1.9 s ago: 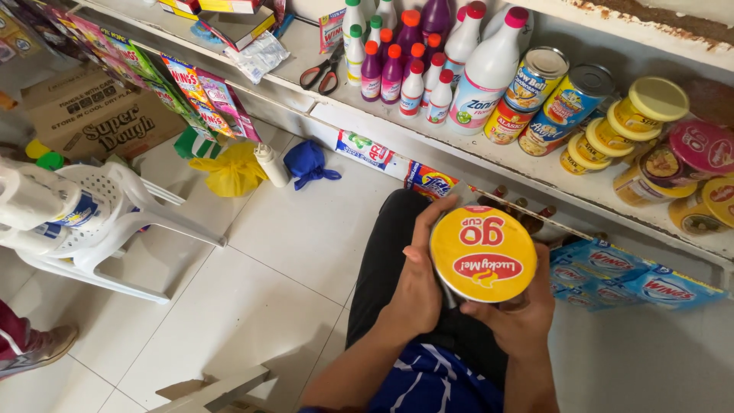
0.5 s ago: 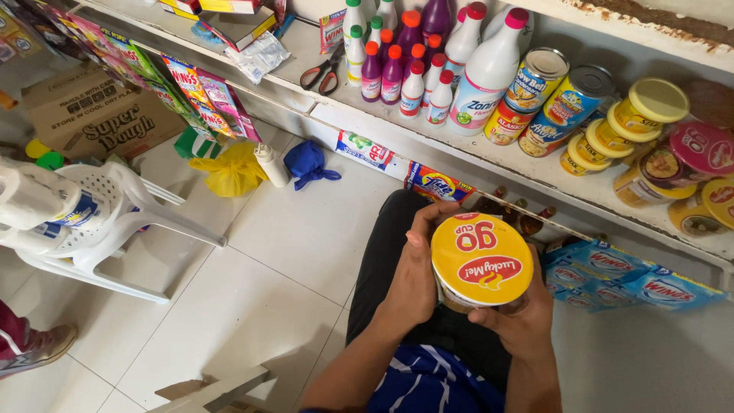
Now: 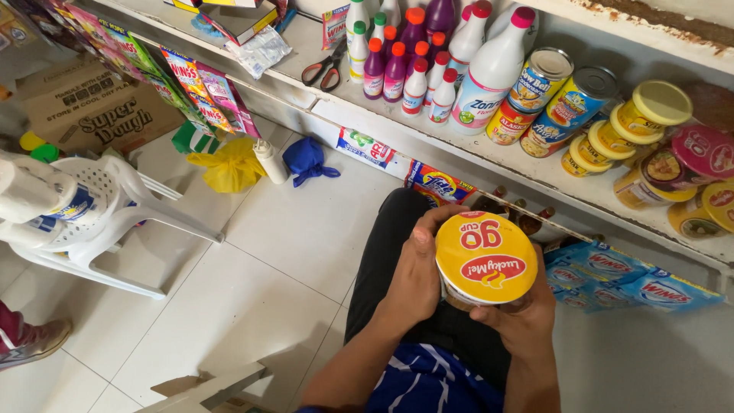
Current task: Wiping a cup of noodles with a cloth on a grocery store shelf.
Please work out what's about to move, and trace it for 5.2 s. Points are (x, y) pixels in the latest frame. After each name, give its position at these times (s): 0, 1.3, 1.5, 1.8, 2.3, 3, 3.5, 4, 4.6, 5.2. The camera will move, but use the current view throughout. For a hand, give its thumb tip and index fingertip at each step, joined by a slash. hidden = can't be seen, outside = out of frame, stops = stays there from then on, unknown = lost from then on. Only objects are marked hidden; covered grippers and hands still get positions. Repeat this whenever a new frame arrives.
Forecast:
yellow Lucky Me noodle cup: (485, 260) (484, 265) (487, 264) (482, 246) (484, 266) (486, 252) (479, 267) (481, 274) (500, 257) (523, 259)
teal wiping cloth: hidden hidden hidden hidden hidden (439, 276) hidden hidden (449, 281) (467, 286)
left hand: (419, 230)/(463, 210) (421, 220)/(454, 219) (423, 219)/(457, 215) (420, 233)/(452, 205) (422, 224)/(459, 212) (421, 221)/(466, 205) (405, 245)/(456, 204) (403, 234)/(457, 211) (447, 240)/(466, 202) (473, 263)/(486, 213)
right hand: (471, 312)/(506, 244) (477, 318)/(502, 254) (472, 318)/(508, 245) (457, 294)/(501, 241) (474, 321)/(497, 255) (463, 299)/(507, 239) (457, 318)/(495, 245) (471, 327)/(497, 254) (493, 304)/(512, 261) (522, 306)/(541, 253)

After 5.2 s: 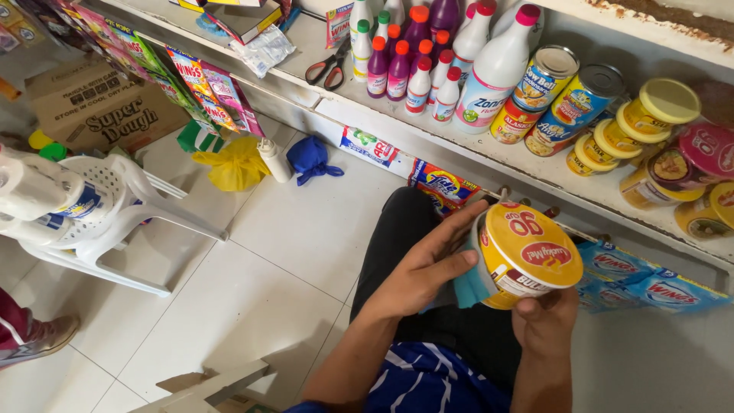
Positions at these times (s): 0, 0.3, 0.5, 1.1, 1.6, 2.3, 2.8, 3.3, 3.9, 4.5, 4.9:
yellow Lucky Me noodle cup: (524, 255) (527, 252) (522, 249) (511, 249) (510, 251) (502, 246) (495, 242) (500, 236) (502, 242) (514, 241) (499, 245)
teal wiping cloth: (468, 281) (473, 277) (474, 273) (467, 277) (466, 273) (463, 274) (457, 265) (474, 263) (469, 262) (473, 271) (455, 266)
left hand: (475, 259)/(487, 208) (480, 254)/(492, 213) (479, 245)/(490, 210) (467, 237)/(478, 210) (462, 231)/(477, 211) (456, 229)/(474, 206) (449, 225)/(481, 206) (468, 224)/(483, 192) (455, 221)/(487, 223) (462, 225)/(486, 230) (453, 228)/(477, 217)
right hand: (523, 302)/(542, 250) (527, 301)/(541, 250) (522, 292)/(537, 250) (506, 291)/(522, 248) (508, 288)/(520, 247) (488, 289)/(506, 252) (486, 286)/(524, 234) (523, 267)/(534, 226) (513, 274)/(520, 238) (503, 280)/(538, 234) (528, 271)/(528, 236)

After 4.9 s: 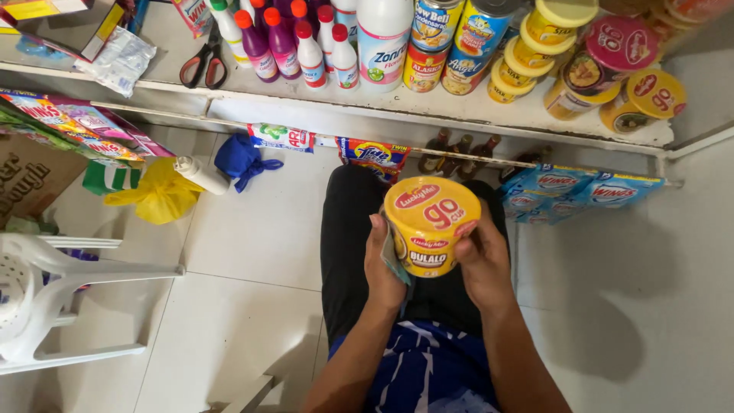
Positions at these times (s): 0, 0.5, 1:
teal wiping cloth: (393, 259) (406, 256) (415, 258)
left hand: (378, 222)/(403, 199) (392, 216)/(404, 186) (392, 222)/(398, 182)
right hand: (461, 245)/(457, 203) (430, 239)/(445, 200) (414, 242)/(448, 195)

